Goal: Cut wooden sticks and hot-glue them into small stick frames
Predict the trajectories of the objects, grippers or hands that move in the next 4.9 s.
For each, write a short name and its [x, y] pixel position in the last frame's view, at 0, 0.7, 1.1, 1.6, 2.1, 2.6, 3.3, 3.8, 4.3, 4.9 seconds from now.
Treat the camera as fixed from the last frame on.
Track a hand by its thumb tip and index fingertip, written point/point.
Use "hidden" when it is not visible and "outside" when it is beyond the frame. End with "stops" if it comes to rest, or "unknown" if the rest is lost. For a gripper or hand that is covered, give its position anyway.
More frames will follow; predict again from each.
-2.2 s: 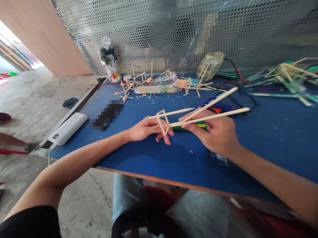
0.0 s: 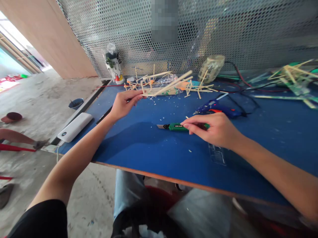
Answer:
wooden stick frame with long legs: [160, 85] [147, 88] [142, 91] [141, 90] [142, 88] [143, 87] [145, 85] [147, 82] [150, 82] [150, 82]
left hand: [144, 98]/[146, 96] [139, 78]/[140, 81] [136, 79]/[140, 79] [135, 80]/[140, 79] [138, 82]/[140, 80] [138, 80]/[139, 79] [137, 85]/[139, 86] [145, 85]/[145, 80] [150, 100]/[154, 97] [150, 99]/[152, 94]
right hand: [186, 125]/[181, 126] [186, 128]/[181, 129] [185, 129]/[181, 129] [186, 129]/[181, 130] [186, 129]/[181, 131] [186, 128]/[181, 130] [186, 129]/[181, 130] [189, 124]/[184, 125] [226, 92]/[225, 92] [229, 91]/[225, 92]

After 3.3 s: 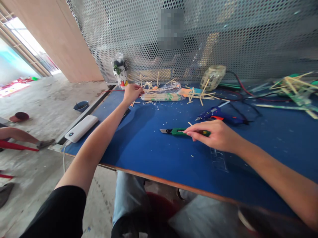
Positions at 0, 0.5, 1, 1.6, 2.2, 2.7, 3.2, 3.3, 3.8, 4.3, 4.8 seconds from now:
clear plastic bag of chopsticks: [162, 95] [162, 95] [162, 95] [162, 95] [166, 97] [165, 97] [165, 102] stops
left hand: [141, 90]/[143, 91] [149, 90]/[150, 86] [154, 105]/[157, 102] [153, 103]/[155, 99] [156, 105]/[157, 104] [156, 103]/[154, 101] unknown
right hand: [188, 134]/[183, 135] [192, 130]/[186, 130] [228, 100]/[226, 100] [230, 99]/[227, 100] [226, 102]/[224, 102] [225, 102]/[224, 104] [222, 103]/[221, 105] [222, 104]/[221, 105] [220, 106]/[218, 107] [219, 107]/[216, 109] [215, 110]/[213, 112]

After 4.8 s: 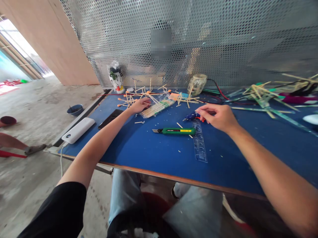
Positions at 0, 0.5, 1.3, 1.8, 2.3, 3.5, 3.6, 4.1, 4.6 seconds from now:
left hand: [147, 105]/[152, 100] [146, 108]/[146, 109] [149, 109]/[151, 109] [147, 106]/[146, 105] [122, 101]/[122, 102] [147, 109]/[150, 112] [147, 109]/[150, 113] [148, 110]/[146, 117] [147, 108]/[146, 114]
right hand: [198, 111]/[196, 114] [196, 112]/[195, 114] [196, 112]/[195, 114] [195, 112]/[196, 115] [197, 112]/[195, 115] [182, 104]/[180, 103] [182, 104]/[181, 103] [179, 105]/[179, 105] [185, 104]/[183, 106]

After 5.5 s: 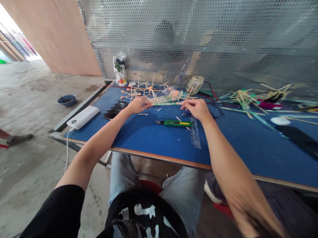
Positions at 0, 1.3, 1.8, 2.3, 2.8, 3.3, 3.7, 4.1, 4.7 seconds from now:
pair of wooden chopsticks: [163, 104] [158, 109] [148, 101] [134, 97] [142, 102] [163, 108] [164, 109] [164, 109] [164, 102]
left hand: [151, 105]/[150, 109] [157, 109]/[154, 114] [152, 102]/[152, 105] [143, 100]/[143, 102] [148, 103]/[148, 107] [157, 109]/[158, 113] [157, 109]/[157, 113] [159, 109]/[159, 113] [150, 95]/[151, 97]
right hand: [182, 103]/[180, 107] [170, 109]/[170, 114] [179, 104]/[177, 108] unknown

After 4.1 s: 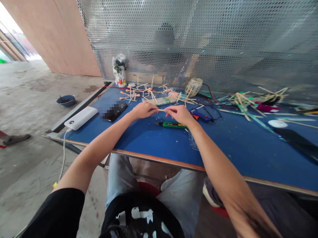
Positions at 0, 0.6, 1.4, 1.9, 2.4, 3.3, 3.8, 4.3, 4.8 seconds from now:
pair of wooden chopsticks: [162, 110] [162, 103] [154, 89] [147, 107] [148, 108] stops
left hand: [157, 110]/[157, 114] [149, 96]/[149, 98] [150, 98]/[150, 103] [143, 112]/[139, 113] [145, 112]/[141, 113] [147, 109]/[140, 110] [146, 110]/[140, 111] stops
right hand: [165, 110]/[164, 114] [173, 108]/[173, 111] [176, 121]/[181, 120] [184, 107]/[191, 112] [203, 100]/[202, 107] [188, 96]/[182, 94] [190, 99]/[192, 90] [201, 99]/[200, 93] [200, 95]/[198, 95]

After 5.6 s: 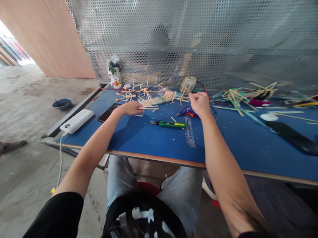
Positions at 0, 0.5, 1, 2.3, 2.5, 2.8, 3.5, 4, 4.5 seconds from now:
pair of wooden chopsticks: [147, 108] [146, 108] [144, 111] [153, 114] [153, 114] [151, 109] [149, 91] [148, 90] [149, 93]
left hand: [144, 112]/[137, 113] [141, 115]/[141, 115] [139, 118]/[138, 117] [149, 118]/[145, 118] [149, 118]/[145, 118] [148, 112]/[144, 113] [152, 102]/[153, 99] [154, 104]/[154, 103] [154, 107]/[153, 107]
right hand: [190, 95]/[188, 97] [184, 97]/[186, 97] [187, 98]/[190, 98] [170, 103]/[169, 104] [169, 104]/[166, 99] [171, 101]/[167, 90] [158, 108]/[149, 98] [158, 108]/[150, 104] [157, 109]/[152, 108]

